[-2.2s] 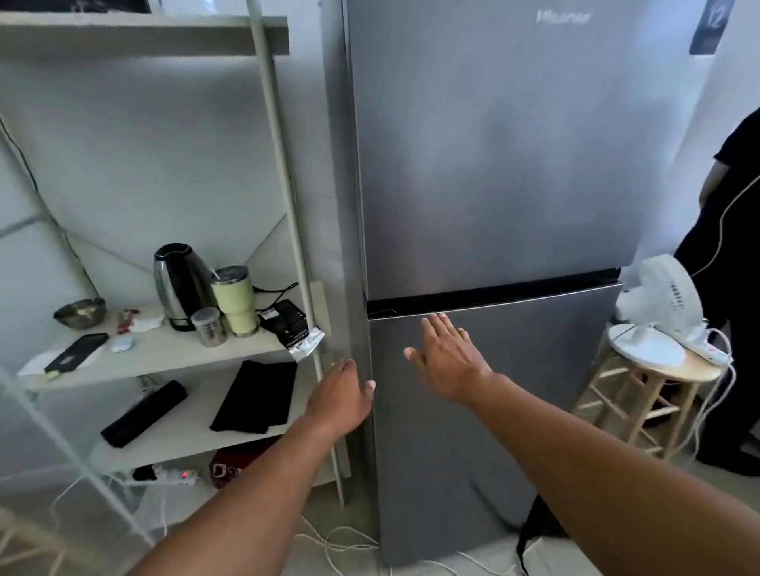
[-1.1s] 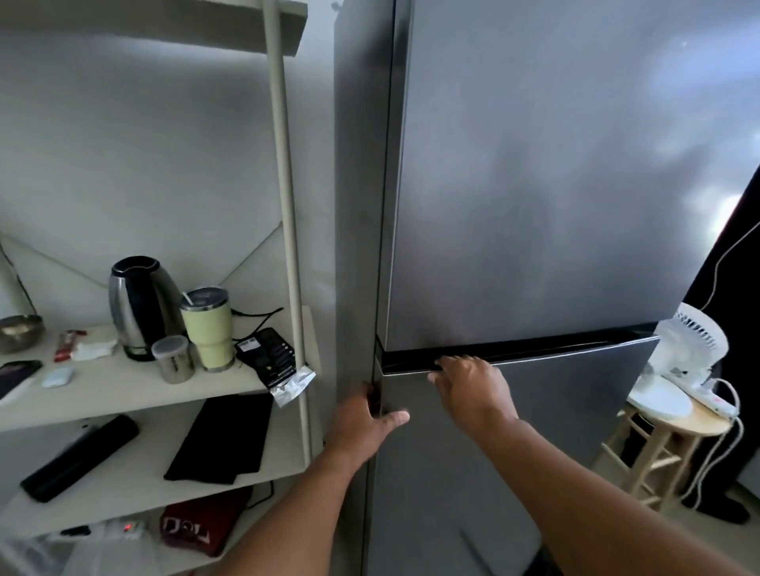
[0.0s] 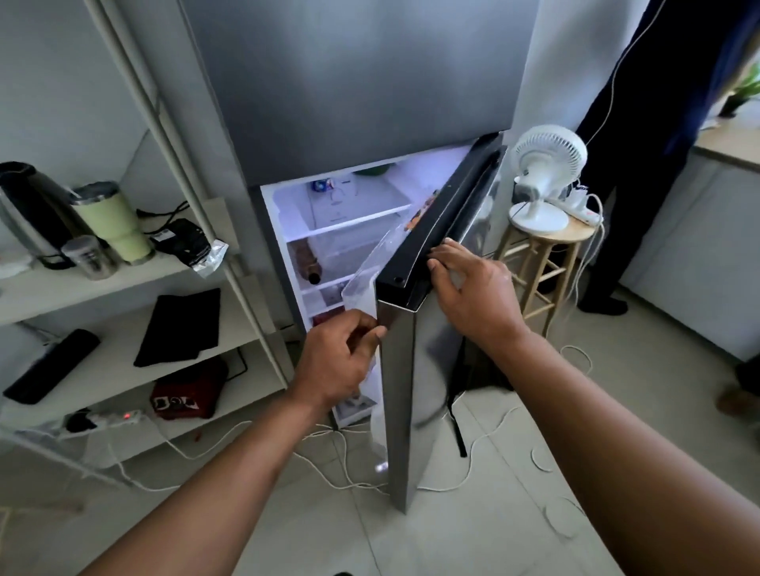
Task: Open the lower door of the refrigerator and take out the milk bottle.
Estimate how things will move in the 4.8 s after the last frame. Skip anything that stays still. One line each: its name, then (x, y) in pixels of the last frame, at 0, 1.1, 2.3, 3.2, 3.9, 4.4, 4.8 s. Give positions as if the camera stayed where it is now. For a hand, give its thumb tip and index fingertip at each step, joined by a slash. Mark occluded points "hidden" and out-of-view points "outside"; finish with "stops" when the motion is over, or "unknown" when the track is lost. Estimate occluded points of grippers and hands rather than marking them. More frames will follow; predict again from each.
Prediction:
gray lower refrigerator door: (442, 344) (521, 315) (539, 305) stops
white plastic milk bottle: hidden (517, 344) (517, 344) (517, 344) (487, 405) (468, 393) (442, 374)
white round bottle cap: hidden hidden hidden hidden (530, 429) (508, 447) (499, 449)
left hand: (382, 328)/(375, 337) (602, 251)/(633, 209) (538, 326)/(559, 297) (492, 426)/(492, 410) unknown
right hand: (437, 263)/(430, 262) (643, 290)/(719, 254) (616, 368)/(684, 356) (529, 454)/(552, 458) (511, 449)/(515, 455) (492, 461)/(497, 465) (468, 459)/(470, 470)

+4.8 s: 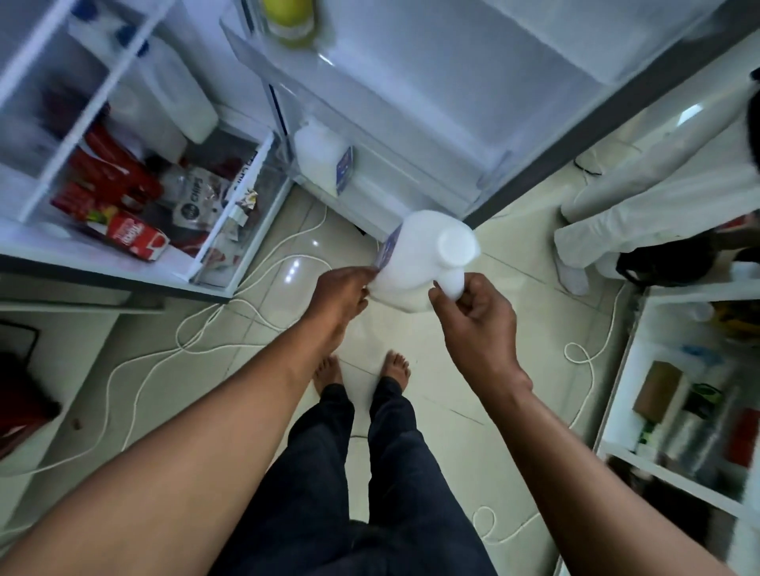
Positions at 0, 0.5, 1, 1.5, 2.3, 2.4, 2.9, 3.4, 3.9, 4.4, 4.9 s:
gray lower refrigerator door: (439, 83) (439, 83) (439, 83) outside (435, 32) (422, 84) (297, 102) (127, 38) (93, 55) (104, 77) (30, 36)
white round bottle cap: (457, 246) (621, 150) outside hidden hidden hidden hidden hidden hidden hidden hidden
left hand: (373, 272)/(379, 271) (416, 249)/(427, 254) (565, 266)/(570, 274) outside unknown
right hand: (437, 290)/(445, 300) (607, 275)/(592, 272) outside outside outside outside unknown

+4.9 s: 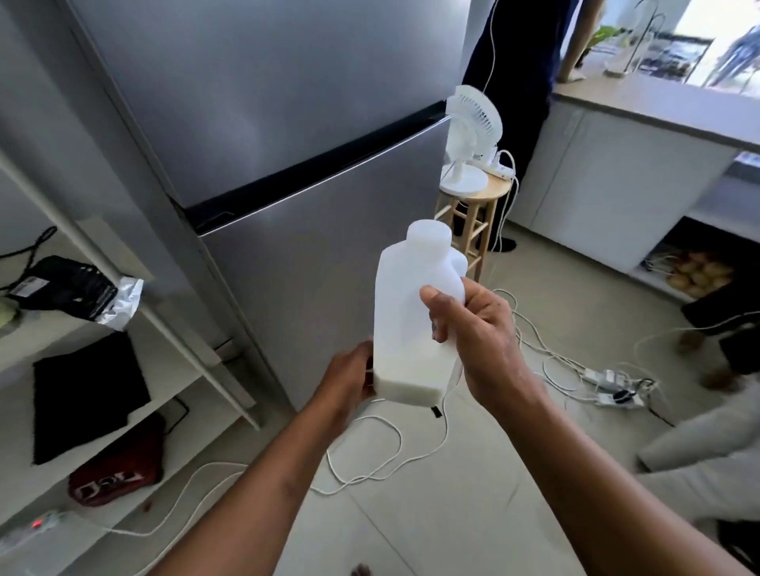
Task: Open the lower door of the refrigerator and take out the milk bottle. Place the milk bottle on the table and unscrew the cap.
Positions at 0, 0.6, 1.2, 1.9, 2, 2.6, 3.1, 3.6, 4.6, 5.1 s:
white plastic milk bottle: (417, 317) (725, 354) outside hidden hidden hidden hidden hidden hidden hidden
white round bottle cap: (429, 233) outside outside hidden hidden hidden hidden hidden hidden hidden
left hand: (381, 343)/(400, 355) (631, 362)/(651, 375) outside outside outside unknown
right hand: (435, 295)/(447, 325) outside outside unknown

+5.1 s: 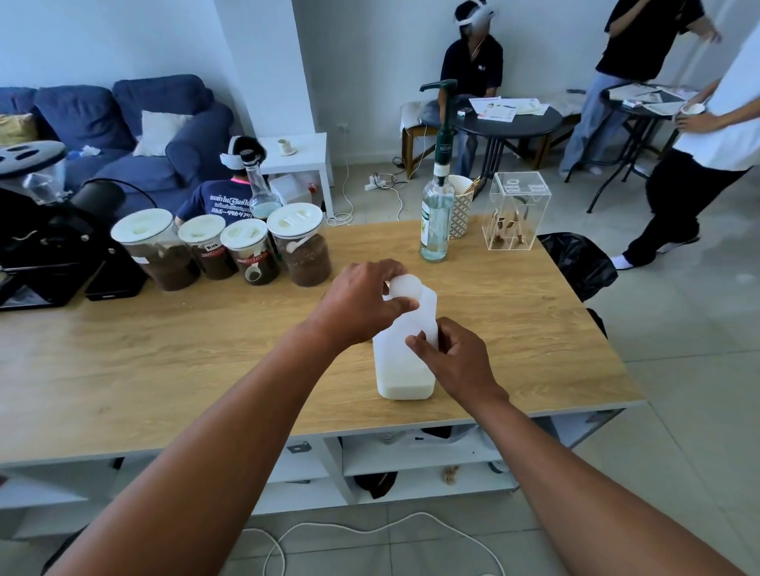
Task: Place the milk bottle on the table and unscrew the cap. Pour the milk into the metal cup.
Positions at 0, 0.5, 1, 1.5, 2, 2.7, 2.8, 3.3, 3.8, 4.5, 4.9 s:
white plastic milk bottle: (405, 343) (405, 341) (405, 339) (404, 338) (401, 336) (426, 337) (426, 337) (430, 339) (441, 335) (449, 329) (449, 328)
white round bottle cap: (405, 286) (405, 285) (400, 273) (328, 379) (337, 389) (330, 390) stops
left hand: (415, 302)/(404, 276) (404, 302)/(403, 258) (417, 282)/(397, 258) (339, 385)/(322, 366) (359, 391)/(336, 362) (403, 346)/(404, 334) (403, 341)/(405, 333) (396, 338)/(401, 336) (401, 329)/(406, 334) stops
right hand: (410, 337)/(430, 352) (414, 336)/(432, 355) (415, 335)/(431, 353) (421, 337)/(422, 331) (421, 335)/(423, 338) (409, 289)/(423, 296) (407, 287)/(425, 299) (402, 291)/(418, 300) (400, 287)/(414, 292) stops

